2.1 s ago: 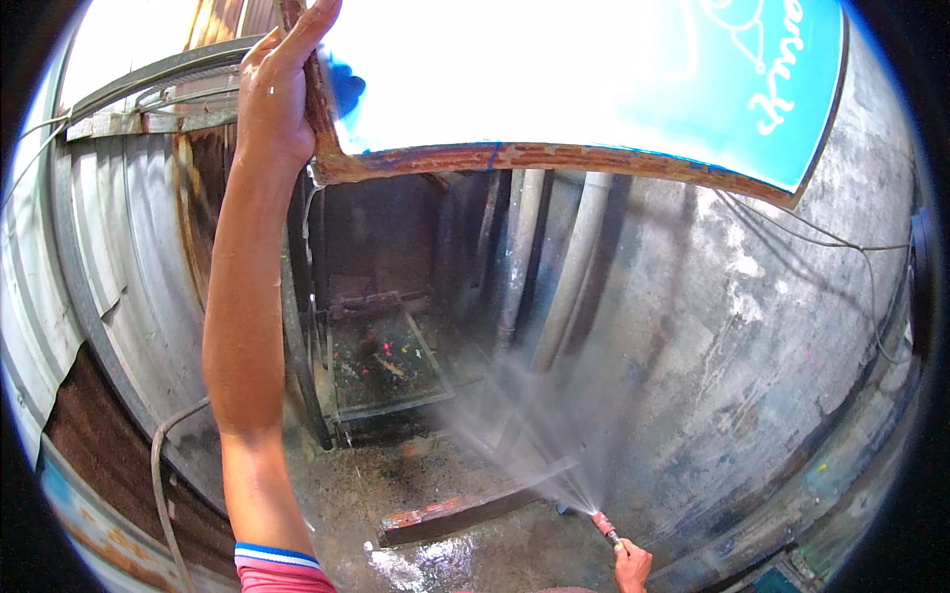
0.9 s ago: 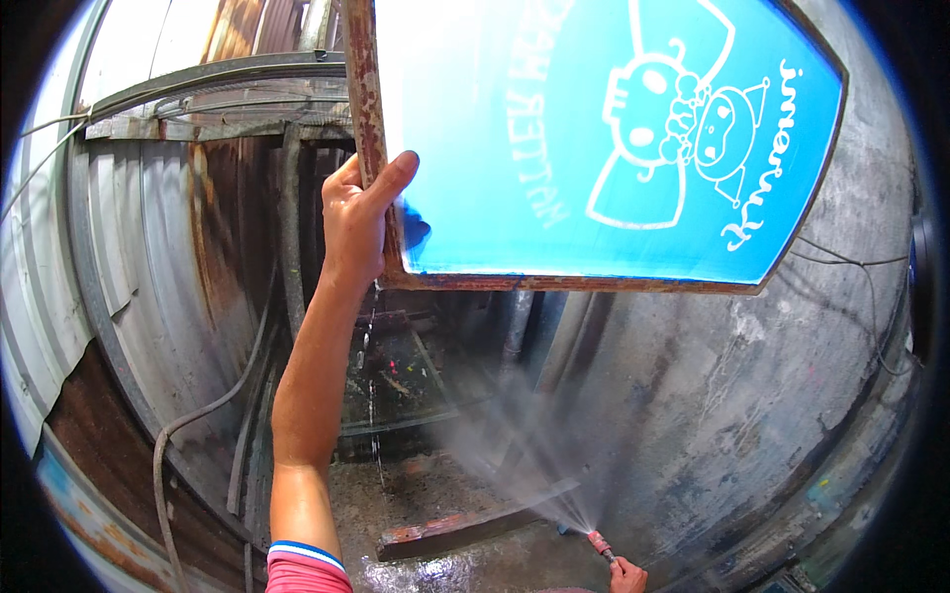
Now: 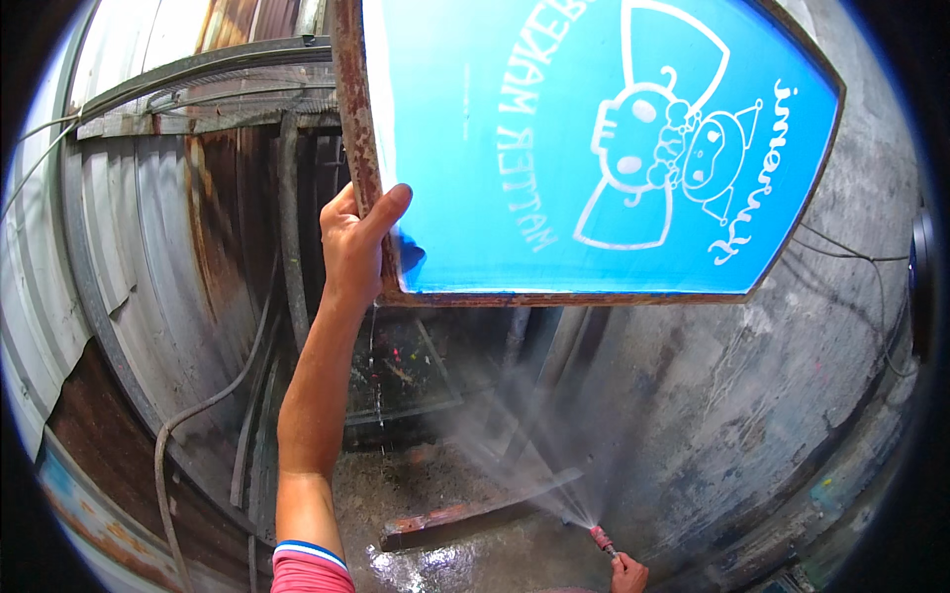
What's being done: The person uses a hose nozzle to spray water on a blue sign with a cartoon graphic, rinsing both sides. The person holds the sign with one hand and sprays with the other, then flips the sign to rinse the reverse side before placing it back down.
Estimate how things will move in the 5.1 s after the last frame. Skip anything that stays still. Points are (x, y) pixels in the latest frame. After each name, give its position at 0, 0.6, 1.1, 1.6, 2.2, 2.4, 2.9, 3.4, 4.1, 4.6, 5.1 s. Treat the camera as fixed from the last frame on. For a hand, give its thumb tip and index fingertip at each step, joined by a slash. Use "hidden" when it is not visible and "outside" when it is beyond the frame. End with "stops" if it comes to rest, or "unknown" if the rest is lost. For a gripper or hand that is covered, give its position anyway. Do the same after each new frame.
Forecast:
blue framed sign with cartoon graphic: (591, 136) (595, 127) (621, 114) (623, 124) (605, 136) (601, 136) (605, 137) (594, 147) (599, 151) (606, 155) (538, 273)
red spray nozzle with yellow hose: (603, 540) (603, 538) (603, 539) (604, 540) (616, 544) (619, 547) (636, 541) (641, 538) (651, 539) (659, 539) (689, 537)
left hand: (405, 188)/(403, 195) (420, 167)/(415, 176) (440, 138)/(433, 151) (441, 171)/(439, 173) (429, 197)/(422, 205) (423, 200)/(417, 208) (418, 206)/(415, 207) (413, 220)/(410, 223) (424, 224)/(419, 227) (439, 226)/(435, 227) (424, 356)/(418, 321)
right hand: (618, 560)/(619, 554) (620, 558)/(621, 553) (620, 560)/(620, 554) (619, 560)/(620, 554) (631, 563)/(631, 558) (635, 565)/(636, 560) (652, 563)/(654, 557) (659, 557)/(659, 552) (670, 558)/(669, 554) (677, 559)/(676, 555) (704, 553)/(705, 549)

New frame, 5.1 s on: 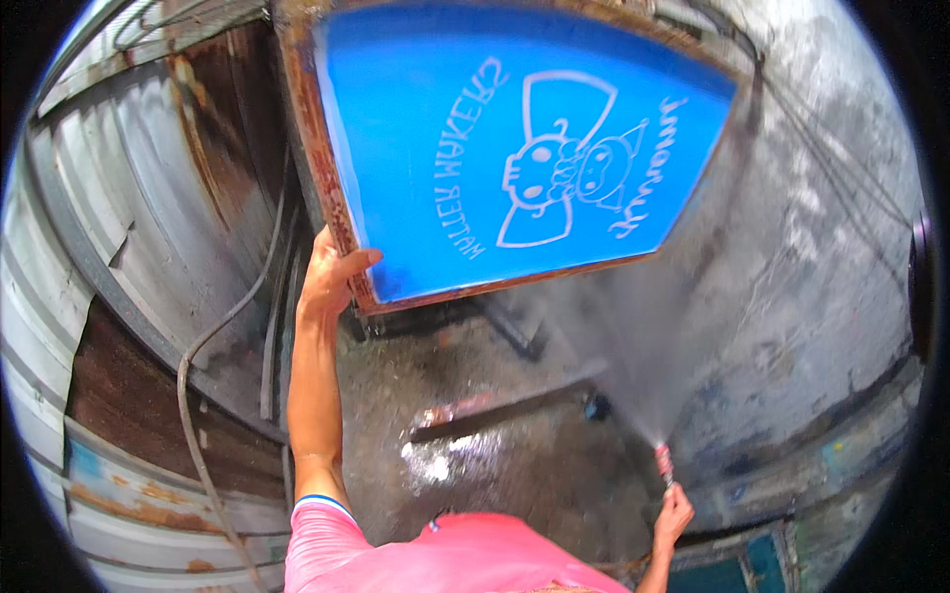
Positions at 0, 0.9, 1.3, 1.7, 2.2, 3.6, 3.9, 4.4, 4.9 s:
blue framed sign with cartoon graphic: (512, 160) (450, 294) (443, 292) (440, 287) (437, 284) (437, 286) (422, 265) (470, 205) (601, 79)
red spray nozzle with yellow hose: (663, 461) (669, 349) (657, 345) (656, 341) (653, 342) (626, 347) (620, 318) (631, 444) (634, 464)
left hand: (387, 250)/(384, 213) (361, 342)/(360, 316) (356, 340)/(356, 315) (355, 338)/(357, 315) (354, 339)/(356, 317) (359, 339)/(358, 313) (343, 323)/(340, 297) (321, 264)/(322, 252) (382, 126)/(383, 134)
right hand: (674, 484)/(676, 479) (715, 386)/(713, 367) (704, 381)/(706, 358) (705, 380)/(704, 359) (702, 380)/(702, 359) (686, 386)/(681, 364) (650, 361)/(649, 352) (644, 461)/(645, 459) (647, 484)/(646, 483)

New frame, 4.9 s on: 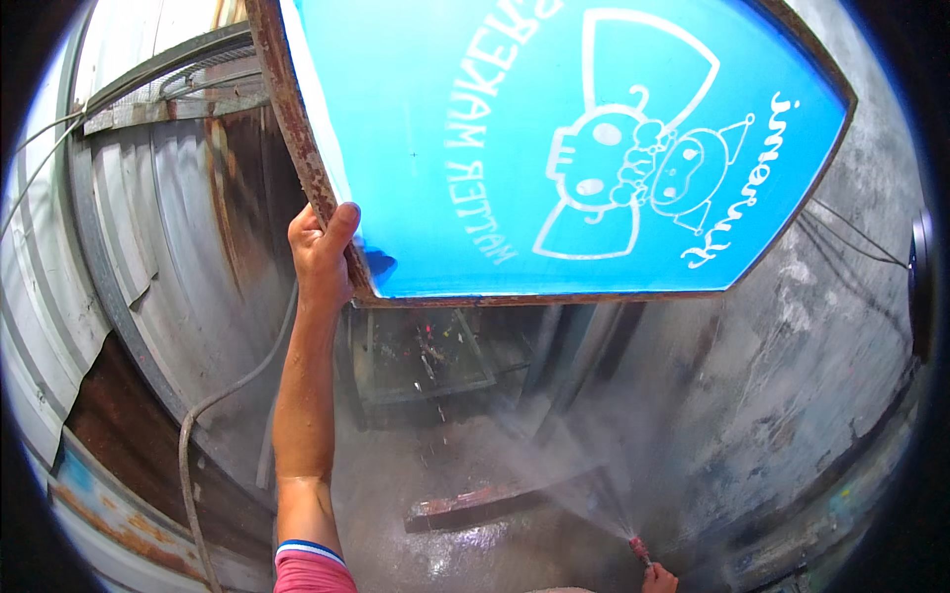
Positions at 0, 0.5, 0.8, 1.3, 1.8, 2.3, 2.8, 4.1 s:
blue framed sign with cartoon graphic: (557, 148) (526, 137) (511, 147) (516, 153) (516, 164) (520, 160) (517, 246) (495, 429)
red spray nozzle with yellow hose: (640, 549) (640, 545) (642, 544) (643, 548) (638, 555) (643, 561) (774, 549) (616, 490)
left hand: (343, 209)/(351, 217) (310, 205)/(317, 214) (296, 223)/(307, 231) (304, 233)/(314, 236) (319, 227)/(323, 238) (319, 222)/(325, 229) (344, 258)/(350, 251) (467, 408)/(457, 405)
right hand: (654, 567)/(654, 565) (652, 562)/(653, 559) (654, 561)/(657, 557) (655, 567)/(659, 562) (650, 577)/(654, 572) (654, 580)/(657, 575) (783, 574)/(785, 567) (630, 500)/(631, 494)

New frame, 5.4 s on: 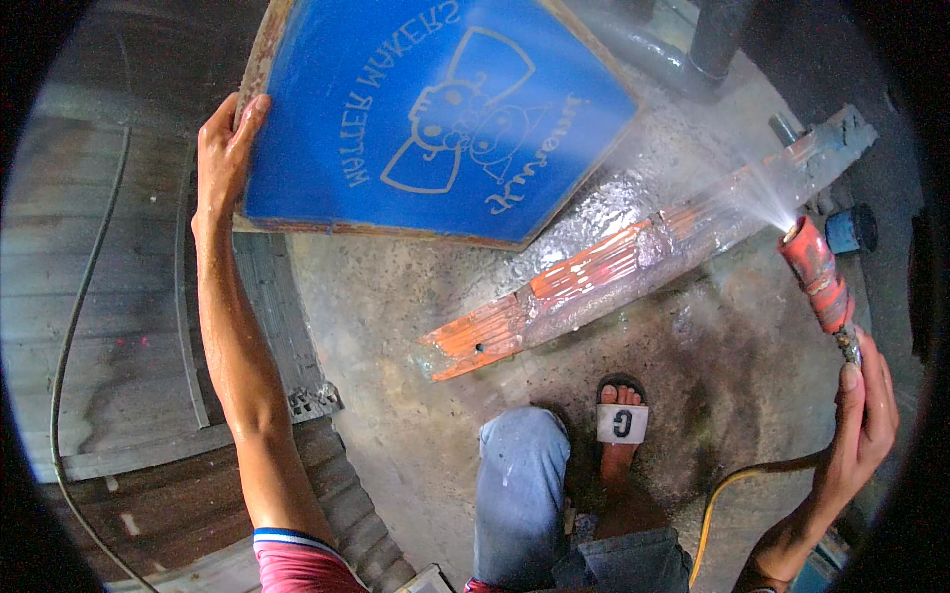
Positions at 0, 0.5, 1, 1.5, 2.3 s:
blue framed sign with cartoon graphic: (430, 111) (423, 114) (419, 117) (417, 119) (408, 129)
red spray nozzle with yellow hose: (818, 277) (811, 288) (780, 291) (753, 267) (765, 268)
left hand: (263, 99)/(259, 119) (267, 91)/(270, 97) (262, 97)/(265, 104) (264, 98)/(264, 101) (249, 129)/(252, 139)
right hand: (857, 375)/(861, 338) (852, 392)/(856, 355) (830, 384)/(834, 338) (822, 357)/(824, 312) (828, 361)/(830, 321)

